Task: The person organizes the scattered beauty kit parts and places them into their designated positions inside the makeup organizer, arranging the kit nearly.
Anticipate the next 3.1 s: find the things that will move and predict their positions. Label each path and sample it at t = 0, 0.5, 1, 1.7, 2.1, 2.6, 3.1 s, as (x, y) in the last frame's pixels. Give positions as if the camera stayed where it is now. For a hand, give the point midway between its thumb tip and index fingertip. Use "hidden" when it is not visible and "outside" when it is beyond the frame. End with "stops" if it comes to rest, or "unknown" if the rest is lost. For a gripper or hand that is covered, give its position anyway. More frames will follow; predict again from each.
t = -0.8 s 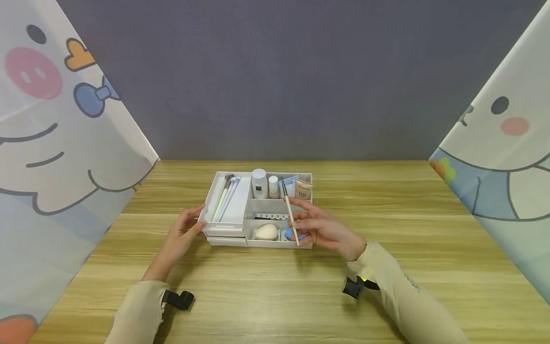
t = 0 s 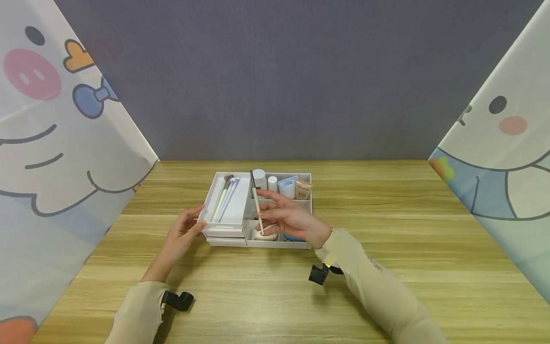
slim white makeup brush with dark tip: (257, 204) (244, 202) stops
right hand: (256, 203) (242, 203) (241, 200) (244, 198) (243, 201) (246, 212) (278, 223)

